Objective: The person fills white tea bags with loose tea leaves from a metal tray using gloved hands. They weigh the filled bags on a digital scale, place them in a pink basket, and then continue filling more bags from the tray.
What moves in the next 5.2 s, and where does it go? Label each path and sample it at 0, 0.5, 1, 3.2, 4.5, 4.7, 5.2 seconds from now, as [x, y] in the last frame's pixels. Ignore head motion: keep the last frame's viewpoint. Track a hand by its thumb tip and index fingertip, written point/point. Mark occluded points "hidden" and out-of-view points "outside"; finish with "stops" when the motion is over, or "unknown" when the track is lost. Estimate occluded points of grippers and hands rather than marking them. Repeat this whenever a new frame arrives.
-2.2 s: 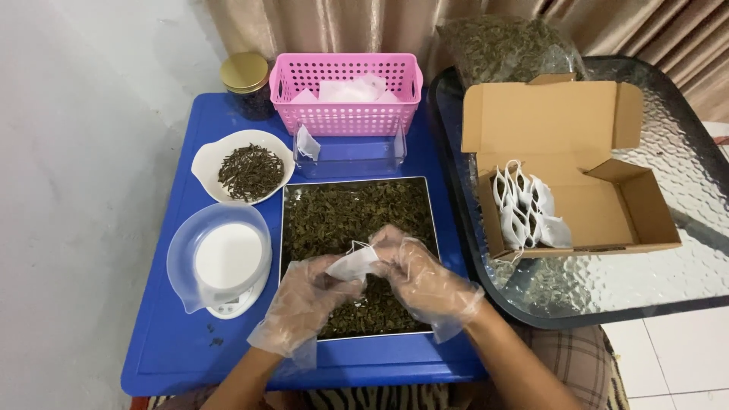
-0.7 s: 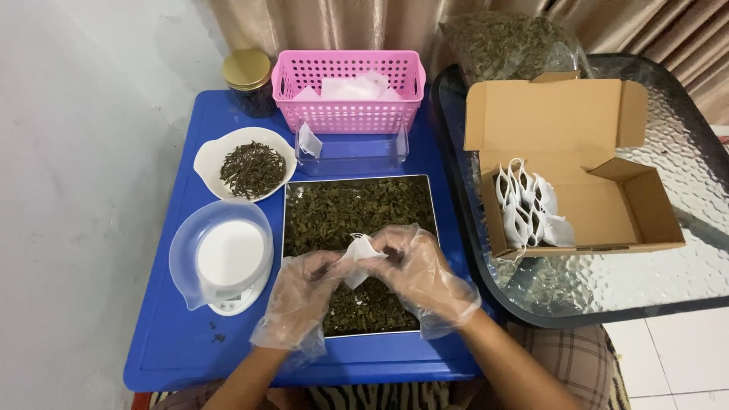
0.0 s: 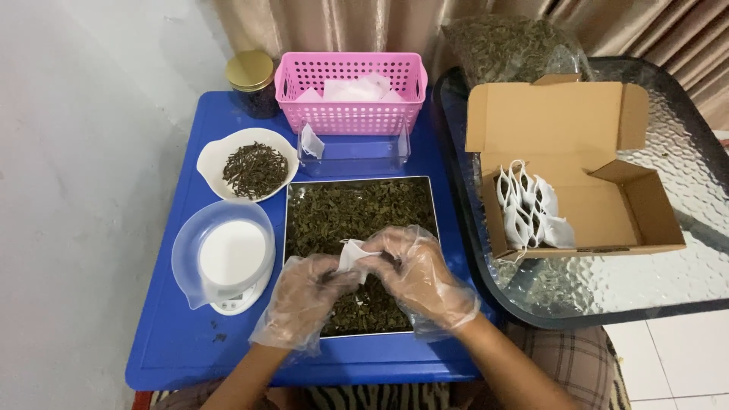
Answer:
white drawstring tea bag: [354, 259] [344, 258] [325, 253] [362, 273] [328, 250] [330, 254] [344, 261]
left hand: [357, 274]/[357, 268] [351, 271]/[349, 233] [335, 259]/[334, 227] [369, 281]/[358, 255] [336, 260]/[330, 230] [340, 260]/[333, 235] [354, 268]/[346, 241]
right hand: [356, 263]/[359, 256] [364, 272]/[357, 266] [408, 249]/[400, 243] [378, 268]/[373, 267] [374, 289]/[375, 287] [384, 284]/[375, 284] [362, 253]/[361, 248]

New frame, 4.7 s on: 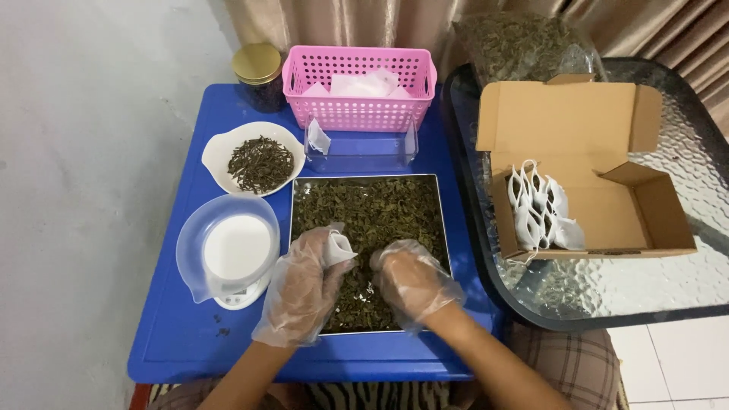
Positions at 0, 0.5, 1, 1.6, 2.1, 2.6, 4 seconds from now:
white drawstring tea bag: [337, 251] [351, 258] [350, 257] [359, 244] [361, 249] [356, 249] [335, 232]
left hand: [347, 257]/[341, 231] [361, 265]/[352, 238] [358, 261]/[351, 235] [372, 275]/[352, 236] [368, 264]/[363, 257] [358, 254]/[354, 251] [317, 236]/[319, 227]
right hand: [388, 282]/[380, 282] [370, 251]/[369, 246] [376, 252]/[370, 238] [372, 249]/[373, 248] [373, 256]/[376, 251] [365, 262]/[369, 253] [363, 267]/[360, 266]

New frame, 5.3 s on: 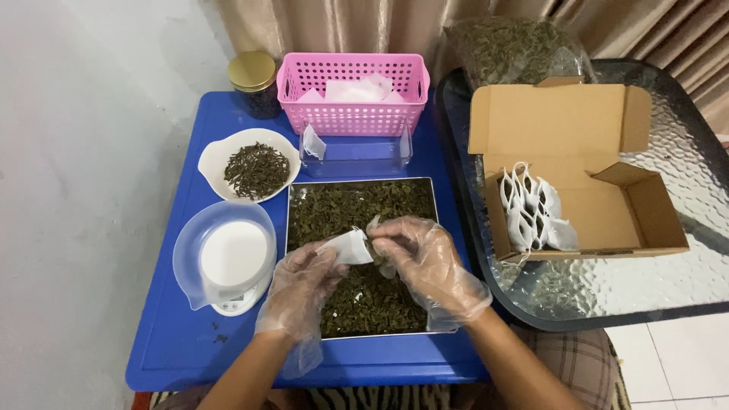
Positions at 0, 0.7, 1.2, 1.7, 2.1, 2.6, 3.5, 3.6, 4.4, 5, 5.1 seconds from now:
left hand: [333, 255]/[334, 244] [336, 254]/[339, 245] [338, 259]/[341, 243] [358, 271]/[352, 252] [352, 265]/[351, 248] [347, 262]/[350, 252] [354, 266]/[359, 262] [354, 266]/[360, 264] [354, 265]/[362, 256] [326, 252]/[338, 246] [323, 250]/[335, 247]
right hand: [374, 246]/[369, 239] [375, 247]/[370, 241] [364, 264]/[361, 247] [373, 256]/[361, 252] [371, 258]/[358, 253] [370, 259]/[355, 255] [366, 260]/[358, 254] [370, 260]/[362, 261] [354, 268]/[350, 268] [378, 237]/[372, 232] [375, 240]/[369, 237]

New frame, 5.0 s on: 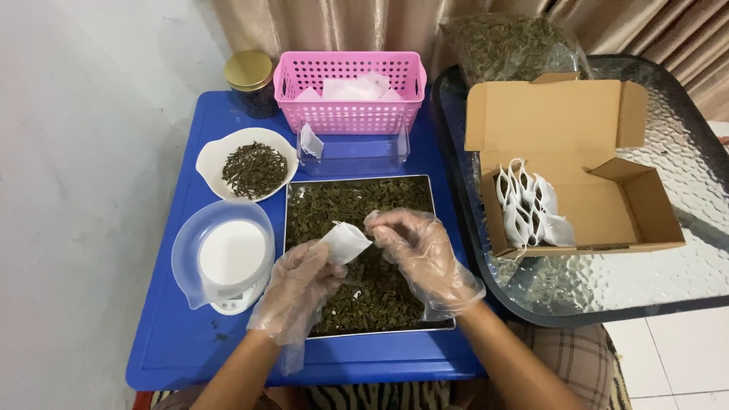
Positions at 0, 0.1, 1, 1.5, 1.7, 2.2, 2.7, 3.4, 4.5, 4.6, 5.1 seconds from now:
white drawstring tea bag: [345, 243] [344, 246] [331, 246] [335, 248] [337, 249] [335, 246] [338, 249] [354, 263] [352, 261] [353, 266] [355, 269]
left hand: [323, 251]/[336, 245] [321, 249]/[333, 246] [314, 246]/[321, 243] [320, 244]/[326, 241] [323, 246]/[327, 242] [321, 242]/[326, 240] [322, 247]/[322, 245] [339, 261]/[346, 253] [337, 258]/[350, 255] [346, 260]/[353, 258] [367, 279]/[363, 260]
right hand: [375, 235]/[369, 231] [372, 239]/[366, 235] [380, 275]/[372, 274] [377, 277]/[383, 277] [377, 277]/[382, 275] [365, 284]/[366, 279] [375, 245]/[376, 240] [374, 257]/[375, 249] [358, 264]/[356, 250] [363, 256]/[360, 251] [363, 258]/[363, 253]

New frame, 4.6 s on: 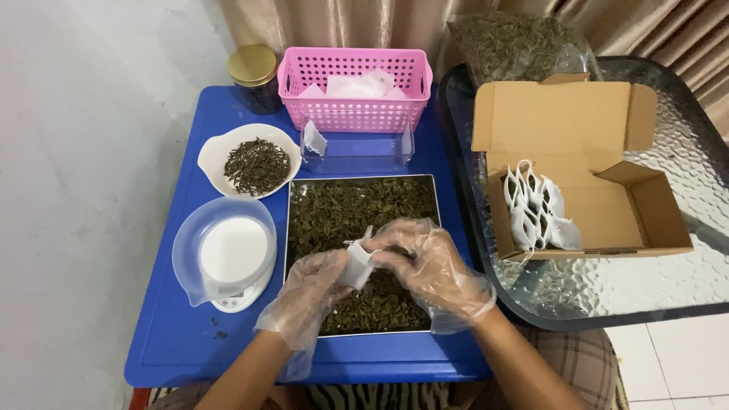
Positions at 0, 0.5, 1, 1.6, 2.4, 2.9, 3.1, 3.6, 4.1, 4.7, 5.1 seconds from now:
white drawstring tea bag: [357, 265] [359, 268] [354, 261] [350, 259] [347, 260] [358, 269] [355, 282] [346, 281] [355, 255] [349, 251] [349, 261]
left hand: [349, 259]/[357, 256] [370, 278]/[366, 259] [372, 282]/[362, 257] [357, 271]/[355, 255] [348, 260]/[345, 251] [359, 252]/[356, 250] [362, 255]/[354, 250] [345, 263]/[350, 264] [349, 265]/[357, 254] [353, 266]/[352, 254] [361, 273]/[359, 259]
right hand: [368, 255]/[365, 250] [367, 257]/[367, 252] [375, 257]/[370, 263] [381, 258]/[365, 257] [384, 275]/[365, 250] [367, 254]/[366, 260] [361, 259]/[365, 267] [351, 282]/[351, 280] [380, 251]/[376, 255] [367, 256]/[366, 253] [363, 262]/[362, 255]

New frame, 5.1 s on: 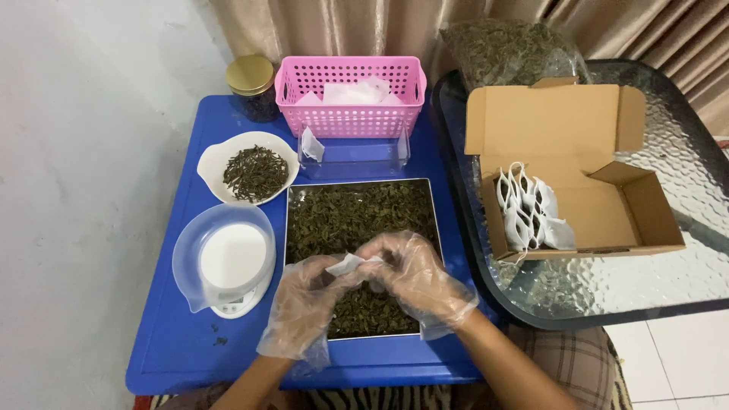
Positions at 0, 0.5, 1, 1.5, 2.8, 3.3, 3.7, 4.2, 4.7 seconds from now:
white drawstring tea bag: [346, 265] [345, 265] [355, 264] [354, 262] [357, 268] [356, 274] [354, 271] [359, 273] [362, 266]
left hand: [359, 277]/[357, 263] [360, 270]/[359, 267] [350, 267]/[352, 257] [344, 264]/[349, 251] [343, 266]/[349, 256] [344, 273]/[353, 263] [343, 266]/[352, 259] [347, 268]/[355, 260] [363, 279]/[362, 247]
right hand: [360, 265]/[359, 259] [367, 260]/[367, 273] [356, 273]/[356, 244] [374, 264]/[368, 262] [372, 270]/[366, 265] [374, 275]/[366, 269] [371, 274]/[366, 262] [372, 276]/[368, 257] [377, 264]/[376, 249]

